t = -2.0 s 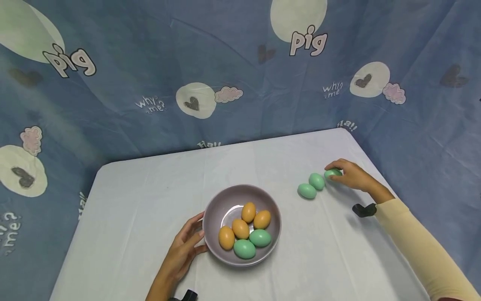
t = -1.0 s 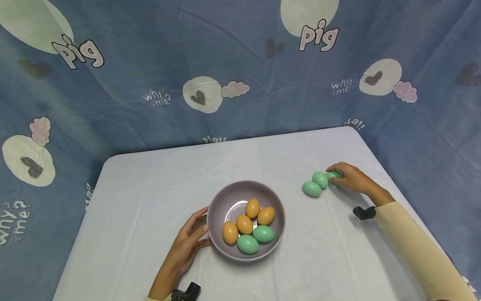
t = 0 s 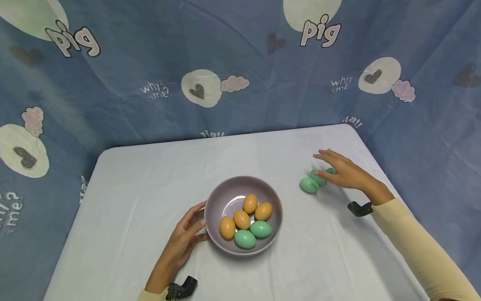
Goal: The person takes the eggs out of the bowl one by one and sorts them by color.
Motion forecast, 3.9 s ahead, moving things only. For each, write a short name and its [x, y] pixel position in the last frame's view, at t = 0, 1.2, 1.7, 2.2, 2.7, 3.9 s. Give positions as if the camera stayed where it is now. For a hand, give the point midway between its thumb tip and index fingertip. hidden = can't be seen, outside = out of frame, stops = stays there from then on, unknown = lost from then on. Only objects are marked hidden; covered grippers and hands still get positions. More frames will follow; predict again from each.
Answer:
right hand: [307, 165] [250, 192] [233, 213] [228, 227] [233, 237] [240, 236]

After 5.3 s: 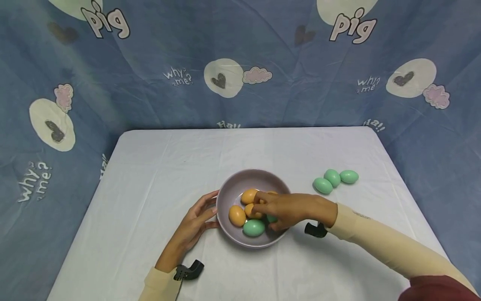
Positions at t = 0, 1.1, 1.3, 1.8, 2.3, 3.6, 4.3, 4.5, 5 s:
green egg: [272, 217] [283, 205] [292, 198] [329, 179] [353, 172] [377, 170] [374, 177] stops
right hand: [255, 222] [268, 211] [277, 203] [309, 186] [331, 177] [355, 173] [351, 176] stops

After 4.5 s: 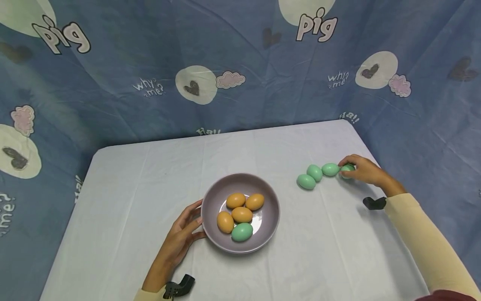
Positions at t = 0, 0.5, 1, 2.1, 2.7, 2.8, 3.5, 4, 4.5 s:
right hand: [331, 170] [329, 170] [328, 169] [311, 162] [286, 172] [282, 174] [262, 181] [246, 194] [233, 213]

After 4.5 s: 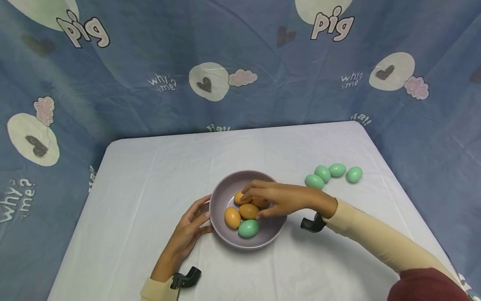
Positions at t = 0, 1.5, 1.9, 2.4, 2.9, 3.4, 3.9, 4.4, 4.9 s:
green egg: [249, 228] [248, 233] [247, 234] [246, 234] [247, 231] [247, 233] [249, 229] [252, 223] [264, 206]
right hand: [242, 209] [239, 230] [239, 234] [238, 236] [240, 232] [241, 233] [244, 230] [246, 224] [257, 207]

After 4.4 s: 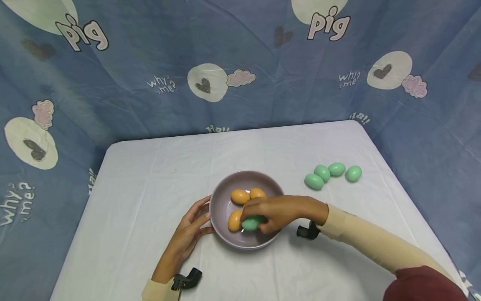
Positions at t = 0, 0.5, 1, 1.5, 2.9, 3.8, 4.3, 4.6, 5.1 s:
green egg: [253, 223] [264, 205] [290, 187] [321, 179] [373, 170] [367, 172] stops
right hand: [246, 224] [257, 207] [282, 190] [311, 179] [360, 166] [355, 170] stops

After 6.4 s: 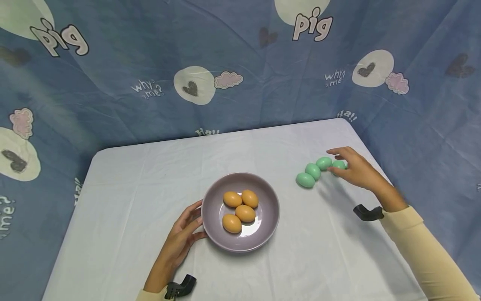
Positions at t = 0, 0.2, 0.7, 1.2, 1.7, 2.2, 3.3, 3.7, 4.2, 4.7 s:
right hand: [321, 160] [310, 160] [285, 164] [262, 175] [246, 187] [232, 196] [219, 219] [220, 225] [219, 228] [220, 231]

